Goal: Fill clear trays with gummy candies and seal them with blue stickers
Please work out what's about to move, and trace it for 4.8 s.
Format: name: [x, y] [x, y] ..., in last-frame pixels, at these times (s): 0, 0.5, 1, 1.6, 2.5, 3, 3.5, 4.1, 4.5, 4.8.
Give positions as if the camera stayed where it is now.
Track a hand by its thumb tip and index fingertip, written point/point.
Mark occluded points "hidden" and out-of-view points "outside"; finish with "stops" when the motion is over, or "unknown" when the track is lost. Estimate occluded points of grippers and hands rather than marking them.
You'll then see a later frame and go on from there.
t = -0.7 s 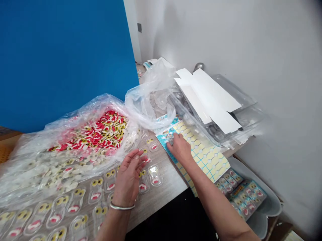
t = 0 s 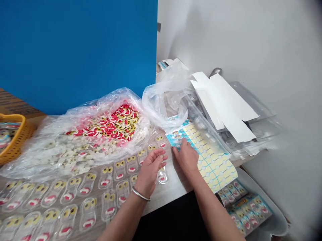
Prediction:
clear candy tray: hidden hidden [111, 151] [108, 149] [113, 149] [112, 149] [124, 146] [145, 149] [143, 148] [147, 150]
yellow eyes gummy: hidden hidden hidden [121, 130] [112, 145] [111, 145] [123, 142] [144, 143] [142, 143] [147, 145]
red teeth gummy: hidden hidden hidden hidden hidden [118, 131] [126, 150] [145, 155] [144, 154] [148, 155]
left hand: [164, 154]/[163, 151] [140, 148]/[144, 141] [99, 143]/[107, 140] [102, 142]/[109, 140] [113, 143]/[115, 142] [112, 142]/[114, 142] [122, 143]/[123, 141] [148, 146]/[145, 142] [146, 145]/[144, 142] [149, 146]/[147, 143]
right hand: [176, 147]/[184, 141] [153, 157]/[148, 148] [121, 130]/[121, 131] [123, 130]/[121, 129] [120, 140]/[115, 140] [121, 132]/[120, 132] [128, 159]/[125, 156] [177, 117]/[175, 116] [172, 111]/[172, 112] [175, 110]/[177, 112]

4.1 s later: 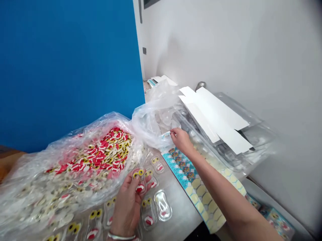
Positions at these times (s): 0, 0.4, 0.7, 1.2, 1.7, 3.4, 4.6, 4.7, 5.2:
clear candy tray: [139, 181] [137, 179] [142, 181] [150, 184] [161, 189] hidden hidden hidden hidden
clear candy tray: hidden hidden hidden hidden hidden [135, 192] hidden hidden [118, 183]
yellow eyes gummy: [138, 173] [136, 172] [141, 174] [148, 178] [159, 181] hidden hidden hidden hidden
red teeth gummy: [140, 188] [139, 186] [143, 188] [152, 192] [163, 197] hidden hidden hidden hidden
clear plastic lid: hidden hidden [167, 133] [154, 182] [161, 189] hidden hidden hidden hidden
left hand: [142, 176]/[139, 171] [141, 175]/[138, 170] [144, 176]/[142, 171] [150, 181]/[150, 174] [156, 191]/[150, 179] [136, 184]/[136, 179] [177, 155]/[170, 148] [176, 157]/[170, 149] [123, 173]/[124, 171]
right hand: [171, 134]/[169, 133] [166, 128]/[165, 129] [167, 128]/[170, 130] [157, 184]/[158, 181] [167, 191]/[169, 185] [150, 193]/[148, 194] [186, 162]/[186, 163] [187, 161]/[187, 163] [132, 180]/[128, 181]

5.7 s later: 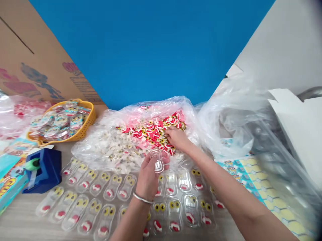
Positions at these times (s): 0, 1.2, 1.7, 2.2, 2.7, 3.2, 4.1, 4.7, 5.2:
clear candy tray: [158, 161] [161, 159] [161, 162] [161, 161] [160, 162] [168, 165] [201, 202] [214, 206] [233, 224]
yellow eyes gummy: hidden [160, 151] [161, 156] [160, 156] [159, 156] [168, 160] [201, 193] [215, 199] [232, 214]
red teeth gummy: hidden hidden hidden hidden [170, 139] [167, 168] [200, 212] [214, 215] [235, 236]
clear plastic lid: hidden hidden hidden hidden hidden hidden [262, 213] [256, 189] [262, 225]
left hand: [159, 154]/[160, 151] [157, 150]/[163, 149] [161, 155]/[162, 152] [162, 154]/[162, 151] [163, 153]/[160, 150] [171, 162]/[170, 154] [207, 194]/[201, 185] [211, 191]/[214, 188] [226, 200]/[237, 205]
right hand: [170, 136]/[166, 137] [164, 153]/[159, 150] [167, 159]/[164, 162] [166, 158]/[162, 158] [173, 139]/[172, 141] [175, 177]/[168, 175] [266, 218]/[257, 209] [259, 196]/[254, 196] [271, 215]/[267, 215]

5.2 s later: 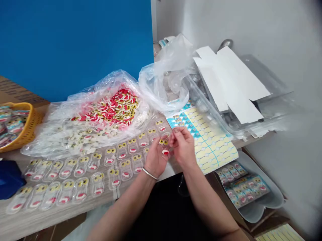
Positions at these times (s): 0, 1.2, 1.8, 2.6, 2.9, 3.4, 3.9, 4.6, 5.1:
clear candy tray: [165, 147] [175, 160] [171, 168] [174, 164] [175, 165] [179, 161] [172, 157] stops
yellow eyes gummy: [164, 142] [176, 157] [170, 165] [175, 162] [177, 161] [180, 157] [173, 153] stops
red teeth gummy: [166, 153] [175, 170] hidden hidden hidden [180, 169] [179, 167] [177, 164] hidden
clear plastic lid: [172, 137] [175, 160] [171, 168] [174, 164] [175, 165] [179, 161] [172, 157] stops
left hand: [160, 136]/[166, 136] [168, 143]/[184, 150] [180, 173]/[176, 150] [177, 168]/[174, 163] [178, 168]/[177, 167] [176, 175]/[177, 168] [176, 170]/[178, 167] [169, 181]/[174, 178] [197, 164]/[193, 158]
right hand: [174, 129]/[175, 131] [178, 152]/[172, 151] [174, 163]/[170, 155] [175, 165]/[177, 160] [174, 164]/[176, 163] [180, 158]/[179, 154] [174, 154]/[174, 152] [216, 162]/[219, 158] [225, 175]/[224, 172]

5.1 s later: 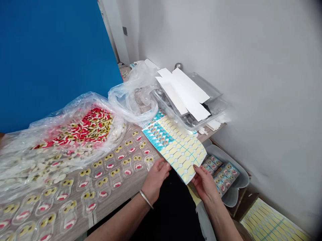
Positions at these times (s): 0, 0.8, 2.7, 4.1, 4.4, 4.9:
yellow sheet of blue stickers: [175, 147] [178, 142] [171, 143] [176, 137] stops
left hand: [168, 163]/[167, 159] [164, 148]/[161, 149] [165, 156]/[165, 155] [166, 146]/[165, 144] stops
right hand: [193, 166]/[193, 165] [204, 134]/[202, 142] [172, 156]/[169, 146] [166, 142]/[164, 145] [167, 139]/[167, 142] [165, 144]/[162, 147]

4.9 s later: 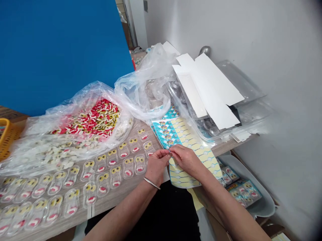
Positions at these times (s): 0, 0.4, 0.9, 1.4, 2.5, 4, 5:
clear candy tray: hidden hidden hidden hidden hidden [152, 170] [152, 185]
yellow eyes gummy: hidden hidden hidden hidden hidden [150, 165] [151, 178]
red teeth gummy: hidden hidden hidden hidden hidden [153, 176] [153, 192]
clear plastic lid: hidden hidden hidden hidden hidden [152, 170] [152, 185]
blue cartoon sticker: [171, 151] [172, 147] [171, 149] [171, 148] [175, 147] [151, 170] [151, 184]
left hand: [173, 154]/[170, 153] [174, 153]/[170, 152] [173, 152]/[171, 151] [173, 152]/[170, 151] [174, 160]/[176, 157] [146, 172]/[147, 165] [144, 187]/[142, 185]
right hand: [172, 153]/[168, 154] [174, 148]/[173, 151] [172, 151]/[171, 154] [172, 150]/[169, 152] [179, 145]/[178, 148] [156, 165]/[155, 164] [157, 178]/[154, 175]

